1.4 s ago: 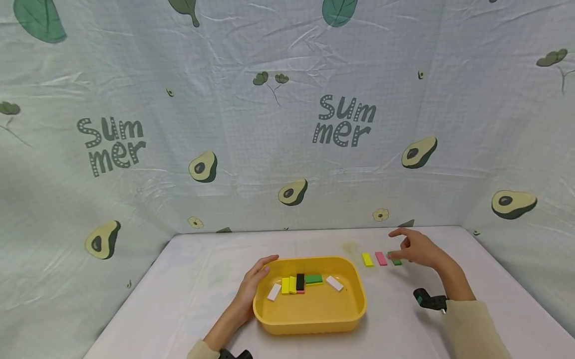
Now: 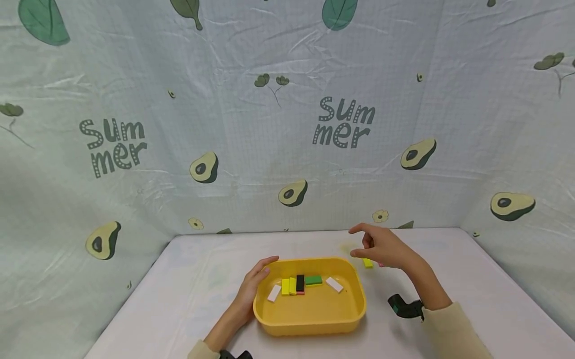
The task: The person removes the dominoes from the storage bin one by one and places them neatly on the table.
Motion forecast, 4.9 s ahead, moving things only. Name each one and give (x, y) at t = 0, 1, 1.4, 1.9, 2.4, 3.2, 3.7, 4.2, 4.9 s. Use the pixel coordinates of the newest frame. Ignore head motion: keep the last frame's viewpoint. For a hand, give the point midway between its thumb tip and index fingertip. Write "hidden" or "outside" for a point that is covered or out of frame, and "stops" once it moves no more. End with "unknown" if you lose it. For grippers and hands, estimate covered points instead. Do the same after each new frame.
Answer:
white domino: (274, 292) (274, 292) (274, 292) (274, 292) (272, 305) (273, 311) (272, 311) (272, 316) (275, 312)
right hand: (346, 245) (296, 277) (276, 291) (271, 292) (272, 302) (268, 313) (269, 311) (265, 319) (269, 314)

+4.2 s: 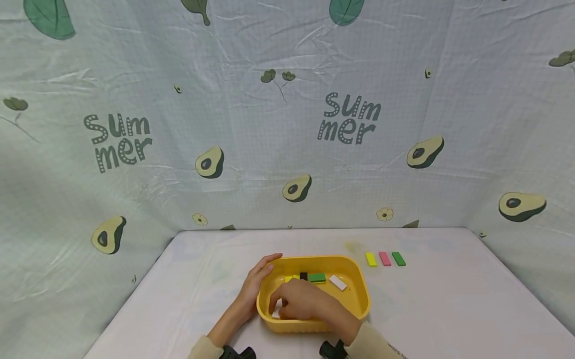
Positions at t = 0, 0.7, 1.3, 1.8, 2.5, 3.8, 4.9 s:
white domino: (277, 311) (280, 307) (281, 307) (287, 297) (309, 272) (356, 238) (403, 241)
right hand: (270, 314) (274, 309) (277, 310) (282, 300) (303, 274) (348, 242) (394, 244)

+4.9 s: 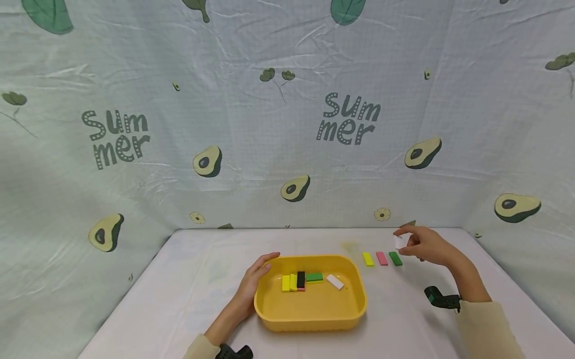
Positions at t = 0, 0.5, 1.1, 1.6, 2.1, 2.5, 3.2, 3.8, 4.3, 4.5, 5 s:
white domino: (401, 241) (408, 246) (409, 255) stops
right hand: (391, 244) (400, 248) (404, 255) (405, 256) (405, 257) (404, 257) (404, 255) (381, 240) (350, 241) (337, 246) (315, 264)

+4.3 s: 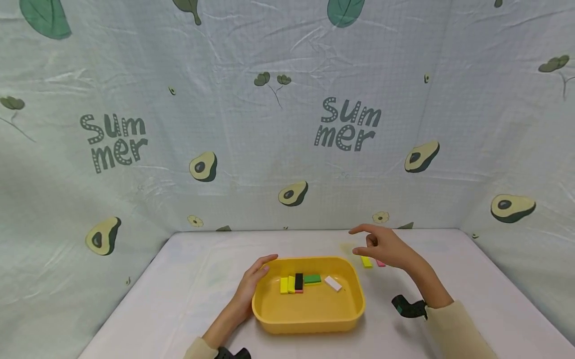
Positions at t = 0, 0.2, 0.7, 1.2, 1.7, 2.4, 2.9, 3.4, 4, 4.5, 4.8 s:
black domino: (298, 281) (298, 281) (298, 281) (298, 281) (300, 286) (299, 289) (300, 290) (300, 284) (307, 275) (320, 262) (328, 254)
right hand: (347, 245) (333, 250) (311, 268) (297, 279) (295, 289) (295, 292) (294, 293) (294, 287) (301, 278) (315, 264) (324, 257)

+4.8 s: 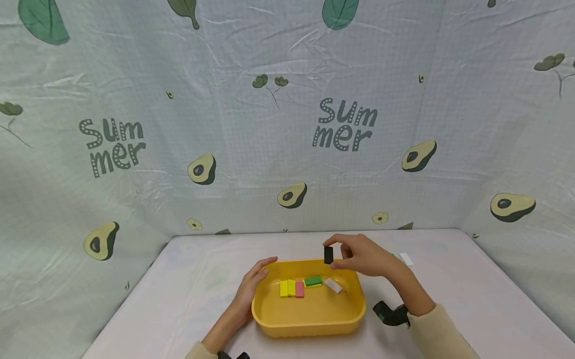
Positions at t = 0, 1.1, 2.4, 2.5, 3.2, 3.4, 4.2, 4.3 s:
black domino: (328, 254) (381, 237) (419, 252) (418, 254) stops
right hand: (324, 258) (375, 241) (415, 254) (415, 256) (416, 259) (415, 258) (416, 255) (412, 250)

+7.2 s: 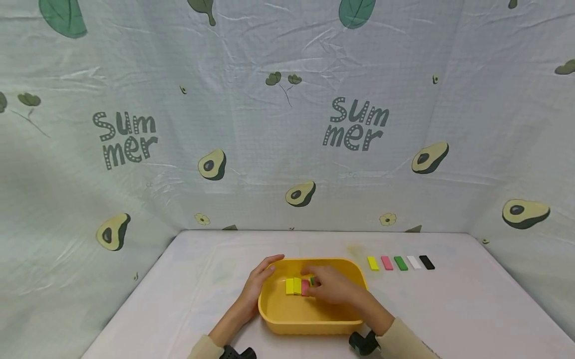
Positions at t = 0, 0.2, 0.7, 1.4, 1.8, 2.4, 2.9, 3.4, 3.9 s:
right hand: (297, 285) (300, 287) (302, 293) (300, 296) (300, 296) (300, 296) (300, 296) (299, 295) (303, 290)

